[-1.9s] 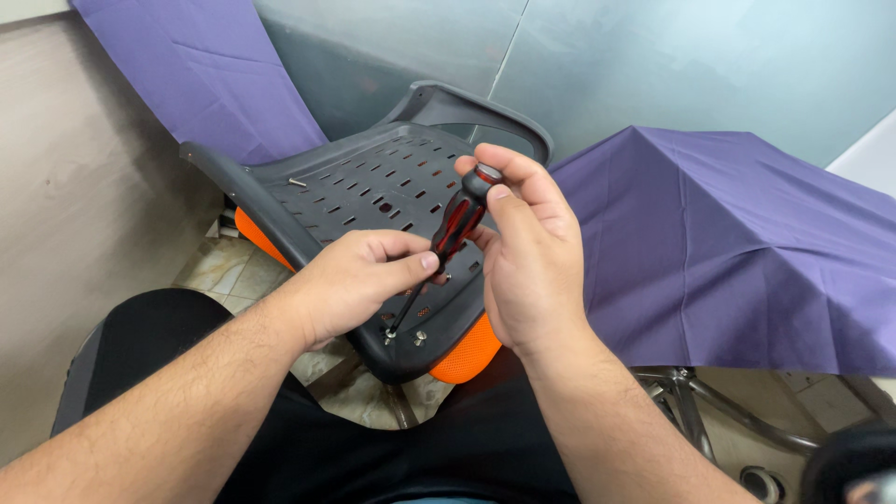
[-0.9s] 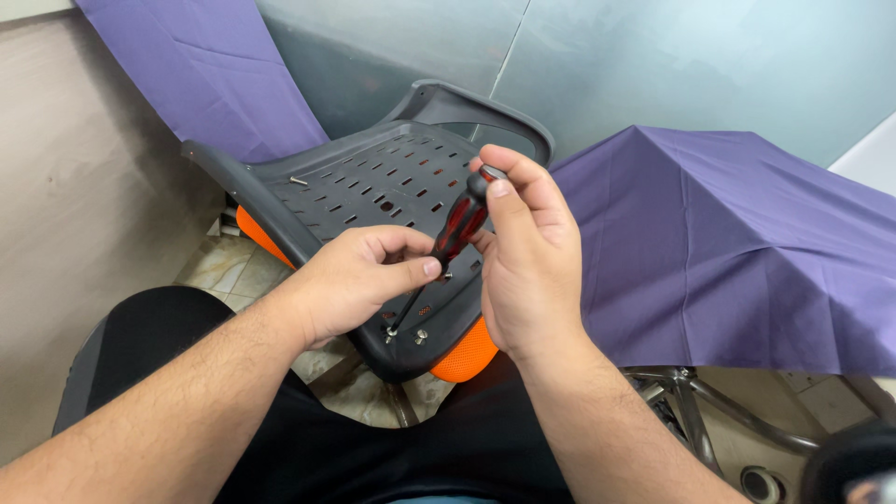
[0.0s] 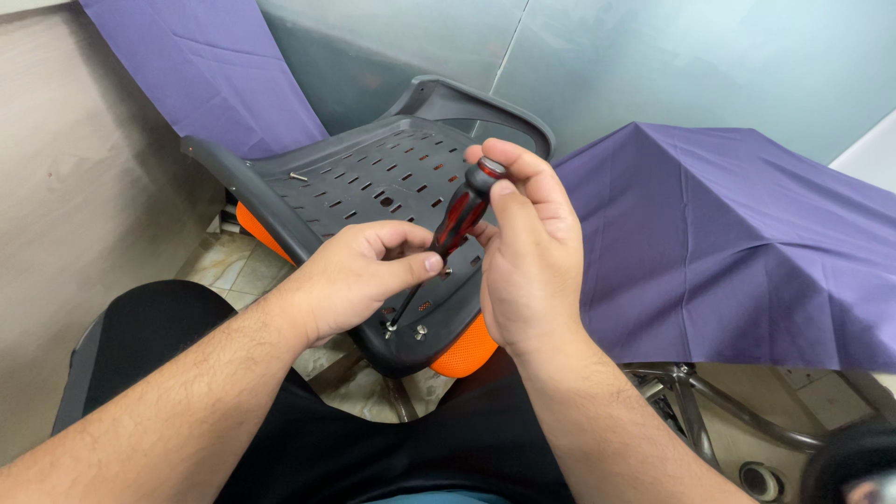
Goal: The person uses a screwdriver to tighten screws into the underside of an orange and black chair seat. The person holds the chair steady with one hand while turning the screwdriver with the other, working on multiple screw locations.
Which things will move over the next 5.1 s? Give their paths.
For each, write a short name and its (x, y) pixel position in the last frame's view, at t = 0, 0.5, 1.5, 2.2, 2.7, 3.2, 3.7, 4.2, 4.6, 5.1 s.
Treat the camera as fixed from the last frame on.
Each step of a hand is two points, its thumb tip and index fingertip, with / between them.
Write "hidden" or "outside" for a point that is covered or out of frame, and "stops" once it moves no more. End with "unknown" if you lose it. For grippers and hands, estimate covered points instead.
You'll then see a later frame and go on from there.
left hand: (435, 266)/(444, 258) (438, 260)/(450, 254) (432, 248)/(449, 260) (434, 249)/(451, 258) (440, 259)/(450, 253) (439, 259)/(452, 257) (440, 263)/(449, 256) (437, 257)/(453, 257) (439, 261)/(450, 256) (434, 252)/(451, 252)
right hand: (505, 185)/(490, 149) (501, 181)/(499, 140) (499, 187)/(486, 148) (508, 187)/(503, 153) (498, 167)/(500, 139) (513, 178)/(503, 147) (504, 168)/(499, 142) (514, 179)/(495, 147) (501, 175)/(494, 140) (510, 178)/(496, 144)

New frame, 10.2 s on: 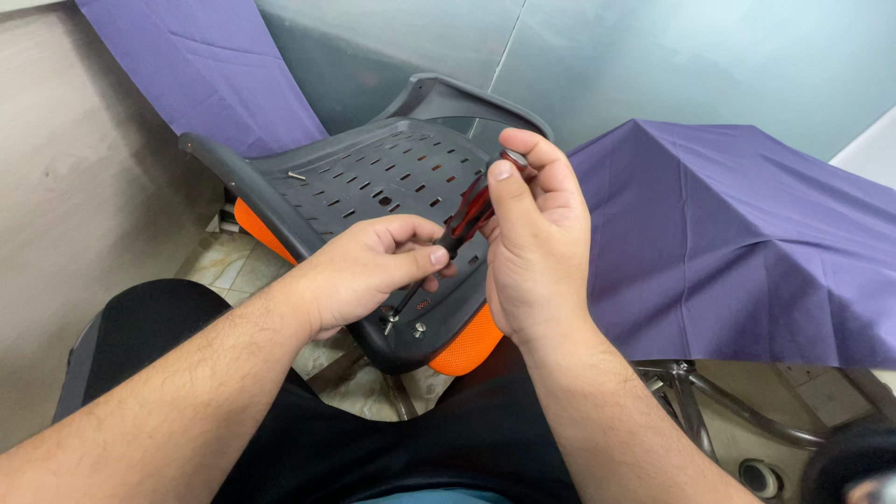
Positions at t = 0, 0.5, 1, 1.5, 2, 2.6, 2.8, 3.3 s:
left hand: (443, 253)/(456, 250) (438, 249)/(455, 244) (448, 269)/(442, 262) (398, 335)/(382, 330) (403, 332)/(384, 322) (413, 337)/(382, 324) (418, 332)/(383, 321) (409, 330)/(395, 323)
right hand: (504, 163)/(503, 134) (515, 160)/(507, 127) (498, 166)/(499, 130) (498, 170)/(499, 130) (521, 174)/(512, 133) (505, 178)/(509, 130) (499, 177)/(519, 126) (502, 183)/(518, 122)

